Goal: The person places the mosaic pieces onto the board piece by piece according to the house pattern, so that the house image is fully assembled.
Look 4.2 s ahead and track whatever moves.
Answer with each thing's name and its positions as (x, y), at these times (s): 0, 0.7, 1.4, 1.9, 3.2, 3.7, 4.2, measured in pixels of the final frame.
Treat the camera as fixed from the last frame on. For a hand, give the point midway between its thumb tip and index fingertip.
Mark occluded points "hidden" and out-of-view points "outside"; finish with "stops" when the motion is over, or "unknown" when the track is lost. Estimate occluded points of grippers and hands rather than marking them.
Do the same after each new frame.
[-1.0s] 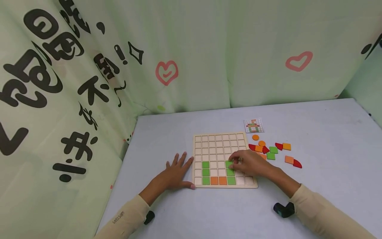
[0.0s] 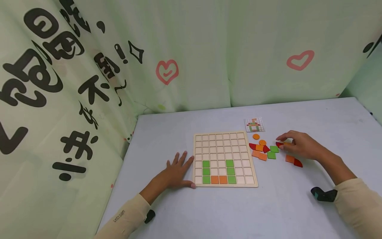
red quarter-circle tile: (279, 144) (280, 144) (281, 143) (277, 144) (236, 156) (221, 155) (210, 156)
right hand: (281, 144) (281, 145) (279, 144) (274, 147) (239, 155) (226, 155) (215, 155)

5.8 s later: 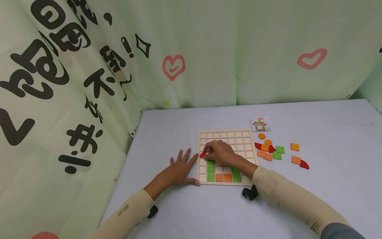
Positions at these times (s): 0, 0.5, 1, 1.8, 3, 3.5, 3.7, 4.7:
yellow-orange square tile: (295, 147) (295, 147) (295, 147) hidden (295, 147) (295, 147) (294, 149) (272, 149)
right hand: (209, 155) (209, 155) (220, 153) (282, 140) (297, 147) (296, 147) (294, 148) (275, 149)

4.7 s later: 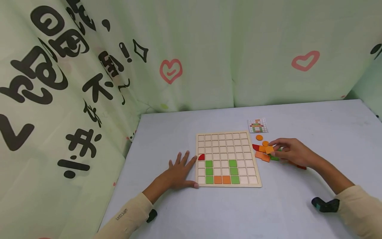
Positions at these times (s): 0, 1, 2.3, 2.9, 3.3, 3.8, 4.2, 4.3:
yellow-orange square tile: (269, 150) (243, 152) (211, 155) (209, 156) stops
right hand: (273, 150) (248, 153) (216, 154) stops

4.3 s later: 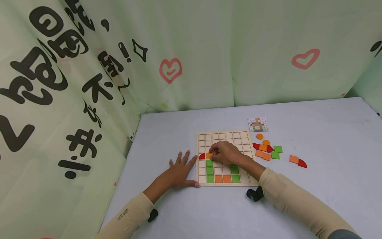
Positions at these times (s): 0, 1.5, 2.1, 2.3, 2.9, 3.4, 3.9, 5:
orange square tile: (294, 159) hidden (294, 158) (294, 158) (293, 159) (288, 157) (271, 158) (261, 162)
right hand: (215, 155) (275, 151) (295, 157) (295, 158) (292, 158) (287, 156) (272, 158) (263, 161)

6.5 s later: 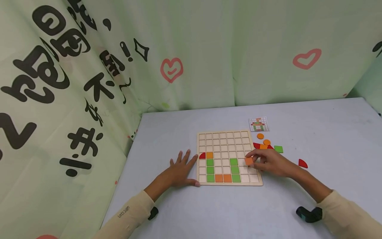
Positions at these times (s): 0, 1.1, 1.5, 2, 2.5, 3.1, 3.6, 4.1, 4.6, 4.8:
orange square tile: (249, 161) (225, 156) (220, 155) stops
right hand: (253, 161) (230, 156) (225, 155) (222, 155) (222, 154) (222, 154) (234, 155) (268, 152) (268, 155) (268, 155)

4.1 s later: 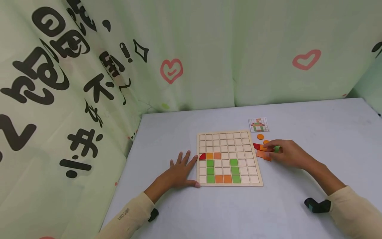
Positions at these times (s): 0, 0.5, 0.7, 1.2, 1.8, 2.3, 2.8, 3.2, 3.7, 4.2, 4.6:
orange square tile: (267, 157) (266, 156) (266, 156) (266, 157) (266, 155) (259, 156) (252, 158) (246, 157) (238, 156) (230, 155) (227, 155)
right hand: (268, 152) (268, 156) (268, 156) (269, 156) (268, 155) (263, 156) (255, 157) (250, 157) (242, 156) (235, 156) (231, 155)

